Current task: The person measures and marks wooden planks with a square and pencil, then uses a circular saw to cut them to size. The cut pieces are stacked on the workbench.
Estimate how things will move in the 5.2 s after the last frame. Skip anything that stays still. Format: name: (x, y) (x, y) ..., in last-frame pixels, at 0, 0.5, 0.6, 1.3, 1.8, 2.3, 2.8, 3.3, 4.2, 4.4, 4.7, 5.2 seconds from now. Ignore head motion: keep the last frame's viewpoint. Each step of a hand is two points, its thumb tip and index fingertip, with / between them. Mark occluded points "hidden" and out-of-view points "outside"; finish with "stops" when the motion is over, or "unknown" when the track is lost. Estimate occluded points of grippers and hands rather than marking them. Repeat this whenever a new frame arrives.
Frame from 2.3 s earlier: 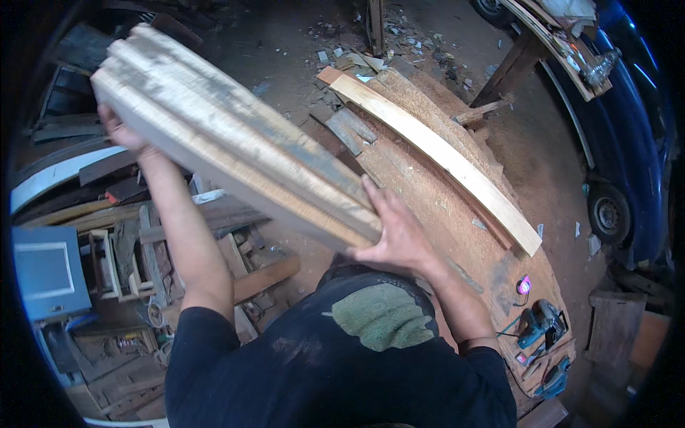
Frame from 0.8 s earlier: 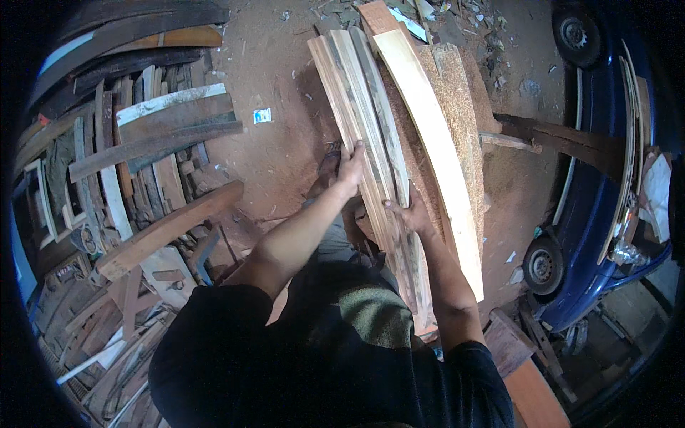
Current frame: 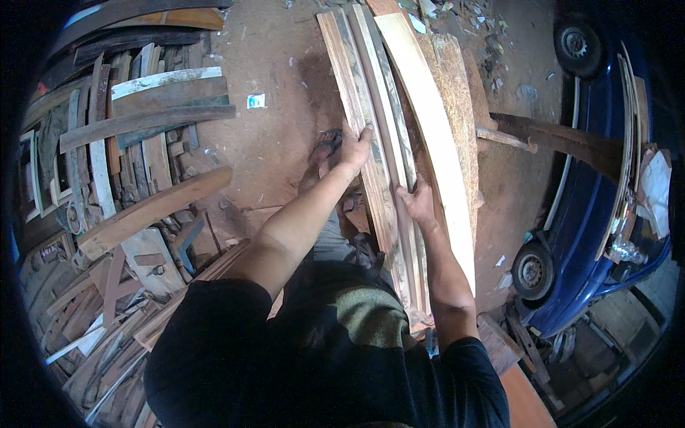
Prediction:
pale grey-stained plank: (400, 144) (417, 154) (413, 156) (399, 172) (418, 182) (418, 181) hidden hidden (429, 226) (421, 225) (430, 245) (422, 194)
pale grey-stained plank: (380, 148) (392, 158) (392, 159) (376, 177) (372, 185) (392, 189) (401, 185) (410, 225) (410, 234) (393, 243) (397, 262) (392, 212)
reddish-brown planks: (367, 160) (386, 167) stops
left hand: (369, 128)/(346, 117) (368, 124)/(352, 118) (361, 123)/(342, 115) (362, 121)/(368, 128) (334, 122)/(383, 122) (378, 128)/(380, 126) (412, 148)/(384, 134) (399, 79)/(397, 84) (349, 38)/(353, 38) (324, 47)/(335, 40) (321, 52)/(335, 42) (315, 57)/(365, 40)
right hand: (395, 188)/(408, 168) (436, 199)/(414, 188) (430, 196)/(407, 194) (398, 223)/(405, 195) (449, 227)/(405, 219) (426, 229)/(402, 225) (429, 219)/(390, 220) (454, 221)/(413, 235) (457, 315)/(439, 297) (459, 320)/(437, 301) (478, 320)/(453, 300) (453, 337)/(455, 303)

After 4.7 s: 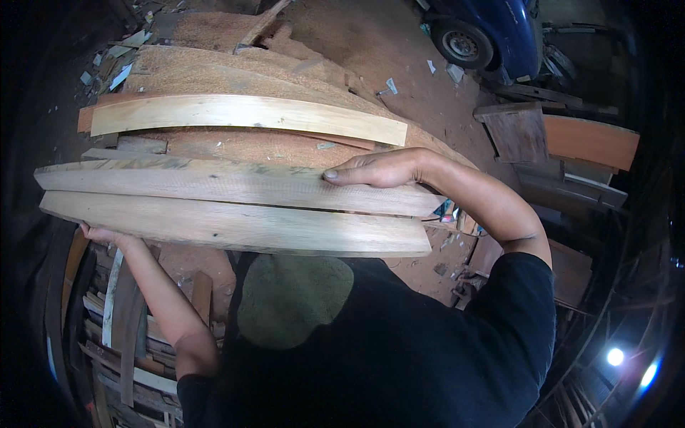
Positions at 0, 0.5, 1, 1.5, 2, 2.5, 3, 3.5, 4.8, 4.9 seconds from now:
pale grey-stained plank: (241, 182) (166, 191) (158, 189) (158, 197) (156, 160) (172, 141) (197, 149) (221, 146) (202, 147) (199, 146)
pale grey-stained plank: (236, 227) (168, 226) (160, 218) (164, 225) (151, 173) (171, 154) (197, 160) (216, 159) (200, 159) (197, 157)
reddish-brown planks: hidden hidden hidden hidden (84, 265) (84, 265) (123, 244) (127, 243) (118, 248) (117, 244)
left hand: (85, 218)/(89, 193) (84, 227)/(84, 179) (85, 217)/(94, 170) (79, 222)/(87, 173) (137, 163)/(160, 144) (168, 164)/(168, 183) (183, 163)/(187, 178) (182, 163)/(188, 178) (188, 165)/(187, 168) (188, 164)/(186, 168)
right hand: (331, 180)/(328, 179) (343, 218)/(323, 183) (346, 232)/(329, 189) (354, 245)/(340, 190) (276, 218)/(272, 168) (273, 178)/(263, 151) (243, 170)/(243, 141) (247, 165)/(246, 138) (240, 171)/(218, 157) (238, 173)/(222, 140)

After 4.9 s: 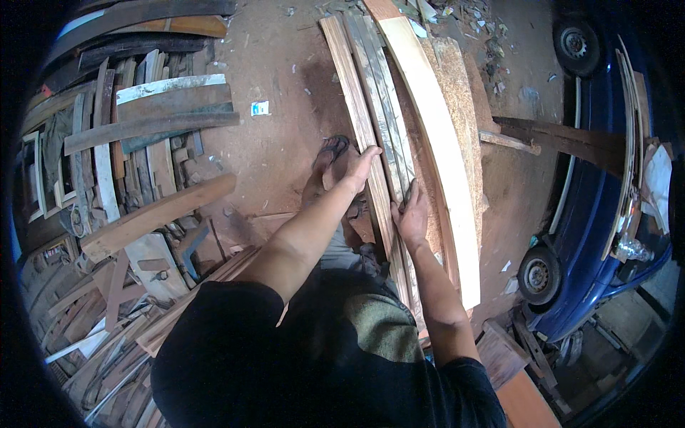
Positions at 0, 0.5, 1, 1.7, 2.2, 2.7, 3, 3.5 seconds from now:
pale grey-stained plank: (402, 155) (383, 160) (381, 160) (390, 193) (390, 193) (390, 193) (390, 193) hidden
reddish-brown planks: (375, 166) (351, 172) (379, 174) (372, 74) outside hidden (360, 230) (348, 217)
left hand: (377, 148)/(362, 140) (348, 151)/(346, 147) (314, 150)/(320, 154) (322, 104)/(342, 118) (309, 45)/(360, 62) (378, 54)/(391, 77) (379, 111)/(396, 122) (398, 157)/(365, 141)
right hand: (394, 205)/(419, 178) (400, 218)/(413, 188) (401, 208)/(399, 187) (346, 250)/(371, 209) (359, 236)/(401, 196) (378, 259)/(400, 218) (392, 275)/(423, 246) (394, 262)/(417, 245)

